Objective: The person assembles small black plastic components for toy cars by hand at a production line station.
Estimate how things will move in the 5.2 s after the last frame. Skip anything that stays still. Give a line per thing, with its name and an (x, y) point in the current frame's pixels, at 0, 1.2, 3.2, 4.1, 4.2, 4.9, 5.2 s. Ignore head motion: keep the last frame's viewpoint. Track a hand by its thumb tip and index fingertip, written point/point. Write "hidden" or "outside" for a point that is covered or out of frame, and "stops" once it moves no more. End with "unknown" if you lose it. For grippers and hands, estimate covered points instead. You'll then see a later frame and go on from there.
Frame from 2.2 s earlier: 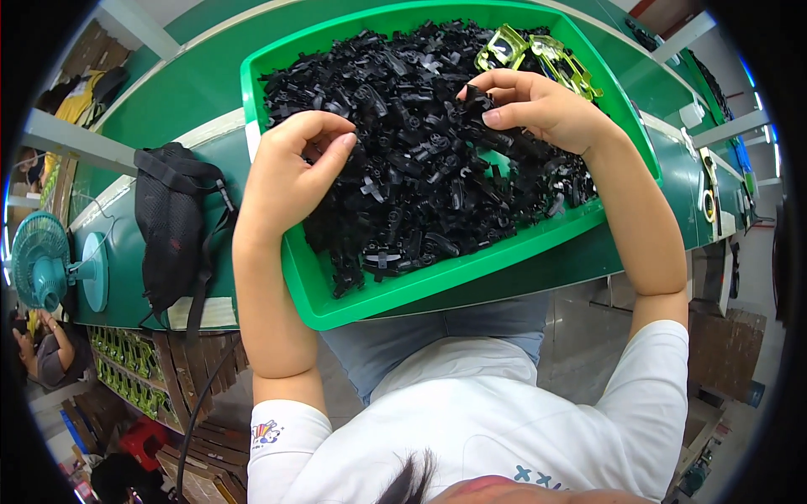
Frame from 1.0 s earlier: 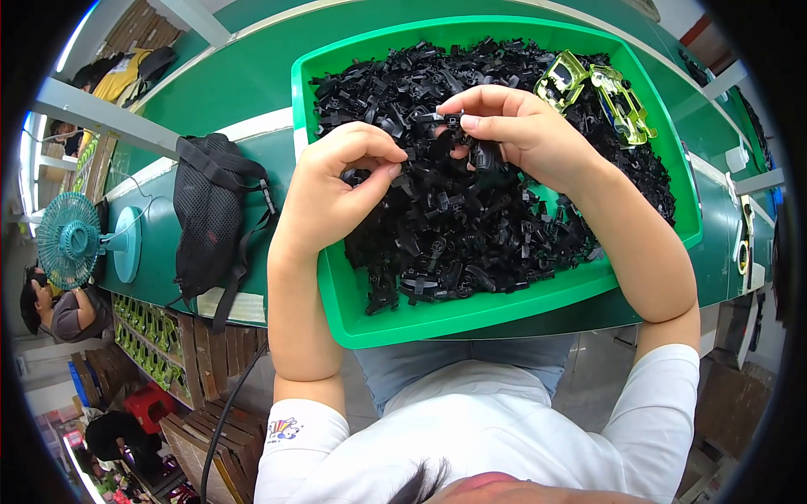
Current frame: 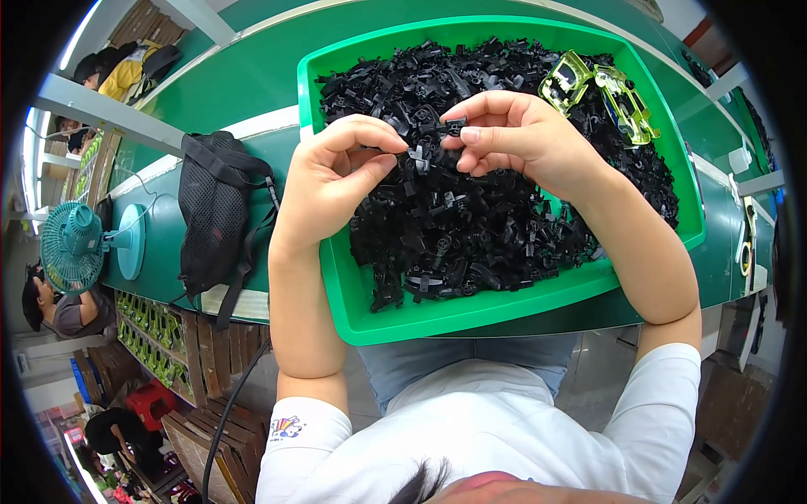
small black plastic part: hidden hidden (493, 175) (430, 176) (430, 176) (431, 157) hidden
left hand: (388, 165)/(398, 150) (392, 153)/(398, 144) (420, 177)/(405, 158) (422, 189)/(408, 168) (422, 189)/(408, 168) (419, 172)/(403, 157) (407, 154)/(396, 132)
right hand: (462, 130)/(441, 120) (526, 252)/(516, 204) (501, 189)/(496, 163) (460, 120)/(442, 149) (460, 120)/(442, 152) (500, 131)/(495, 114) (509, 196)/(497, 171)

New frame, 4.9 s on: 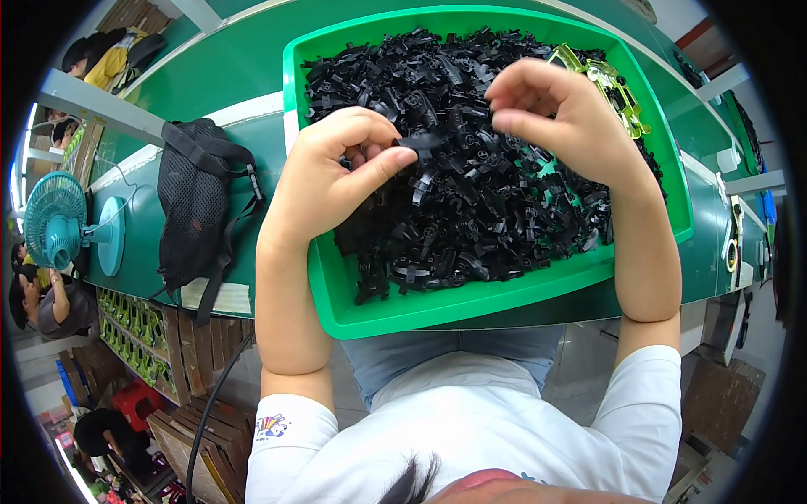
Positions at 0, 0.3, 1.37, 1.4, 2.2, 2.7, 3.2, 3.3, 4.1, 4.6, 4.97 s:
small black plastic part: hidden hidden hidden hidden hidden (482, 163) (423, 131) (424, 132) (421, 138) stops
left hand: (408, 159)/(392, 143) (396, 140)/(386, 117) (410, 168)/(405, 144) (410, 168)/(406, 145) (394, 138)/(388, 125) (394, 137)/(388, 125) (409, 162)/(405, 130) (406, 157)/(403, 126) (399, 153)/(404, 127) stops
right hand: (494, 119)/(489, 101) (500, 186)/(487, 160) (447, 168)/(435, 123) (447, 168)/(435, 122) (495, 227)/(501, 185) (487, 186)/(479, 158) (428, 161)/(420, 123) (432, 150)/(424, 121) (437, 145)/(424, 127) (436, 154)/(429, 136) (437, 160)/(428, 134)

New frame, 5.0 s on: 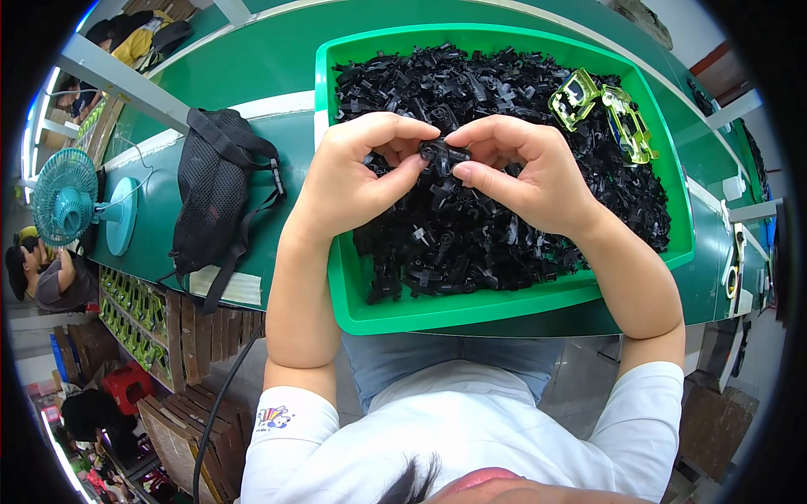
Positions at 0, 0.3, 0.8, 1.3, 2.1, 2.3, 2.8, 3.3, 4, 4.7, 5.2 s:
small black plastic part: (443, 154) (441, 152) (440, 156) (467, 108) hidden hidden hidden hidden hidden hidden hidden
small black plastic part: hidden hidden hidden hidden (520, 191) (463, 176) (446, 163) (444, 158) hidden hidden hidden
left hand: (422, 162)/(432, 134) (430, 171)/(433, 134) (433, 174)/(430, 144) (428, 159)/(427, 116) (428, 157)/(426, 139) (437, 178)/(438, 152) (434, 175)/(430, 152) (430, 169)/(425, 149) (423, 139)/(415, 121) (479, 181)/(461, 145) (471, 153)/(462, 137)
right hand: (459, 170)/(452, 146) (457, 173)/(447, 140) (454, 171)/(460, 141) (483, 129)/(489, 107) (523, 204)/(523, 186) (479, 188)/(472, 167) (451, 185)/(444, 152) (459, 174)/(464, 148) (478, 174)/(479, 142) (498, 152)/(487, 130) (494, 140)/(482, 117)

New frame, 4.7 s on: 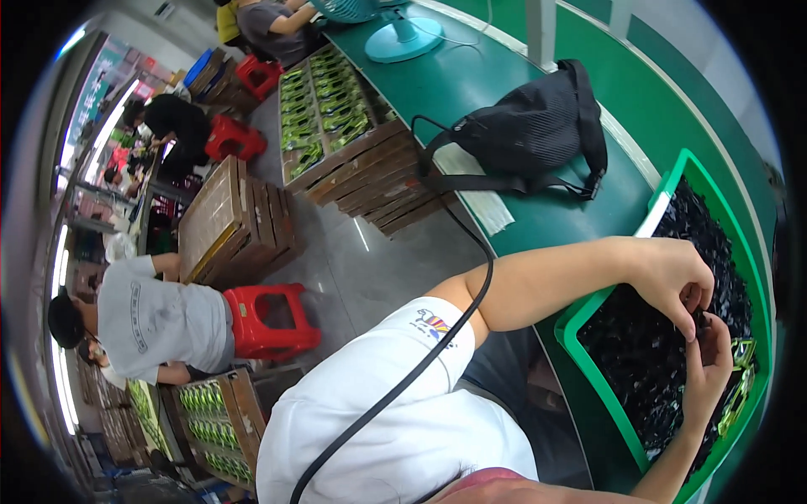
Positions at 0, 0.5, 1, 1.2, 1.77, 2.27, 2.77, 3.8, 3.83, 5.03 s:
small black plastic part: (701, 320) (703, 312) (709, 310) (705, 308) (702, 312) (704, 311) (705, 308) (689, 307) (689, 307) hidden
left hand: (681, 340)/(689, 308) (686, 318)/(690, 304) (686, 311)/(687, 295) (688, 321)/(692, 303) (686, 313)/(693, 301) stops
right hand: (691, 333)/(699, 315) (693, 323)/(701, 303) (707, 326)/(710, 312) (700, 324)/(705, 309) (702, 323)/(705, 311) (703, 323)/(706, 310) (700, 327)/(709, 310) (684, 327)/(702, 308) (684, 327)/(702, 308) (640, 344)/(667, 324)

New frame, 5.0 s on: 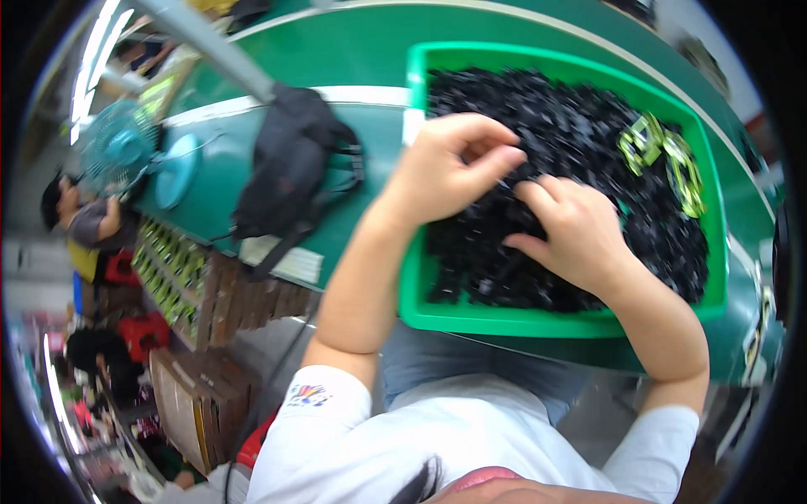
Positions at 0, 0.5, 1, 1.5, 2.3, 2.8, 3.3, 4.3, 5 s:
small black plastic part: hidden (536, 177) (528, 166) (527, 168) (533, 167) (532, 162) (515, 168) (532, 169) (537, 165)
left hand: (517, 159)/(508, 143) (524, 196)/(526, 162) (517, 186)/(518, 157) (521, 187)/(518, 157) (526, 190)/(525, 160) (524, 185)/(521, 156) (506, 183)/(505, 161) (522, 193)/(525, 164) (524, 176)/(517, 160)
right hand: (519, 240)/(526, 201) (547, 182)/(545, 152) (535, 178)/(543, 153) (535, 181)/(537, 165) (541, 181)/(543, 164) (540, 178)/(544, 156) (528, 183)/(534, 164) (540, 182)/(538, 151) (540, 177)/(542, 161)

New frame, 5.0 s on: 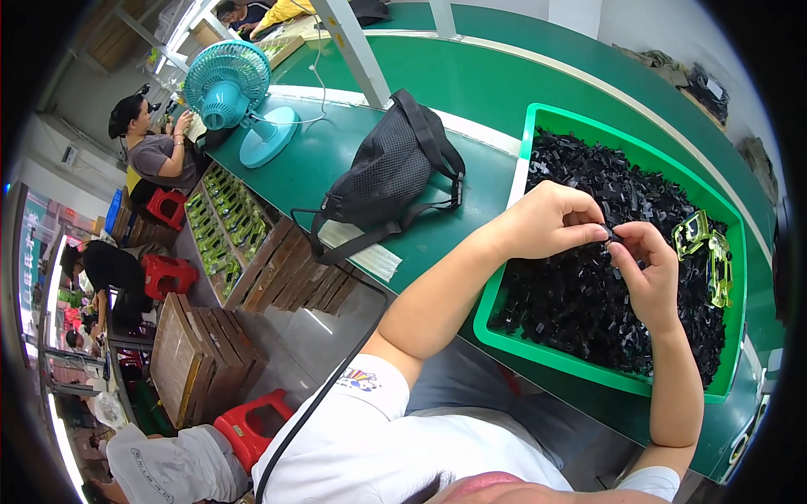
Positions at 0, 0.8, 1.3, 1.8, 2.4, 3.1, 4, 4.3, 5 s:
left hand: (599, 241)/(596, 227) (597, 245)/(600, 227) (599, 241)/(600, 225) (599, 243)/(597, 227) (596, 243)/(596, 228) (592, 249)/(596, 226) (588, 238)/(589, 222) (603, 243)/(598, 230) (607, 222)/(602, 204)

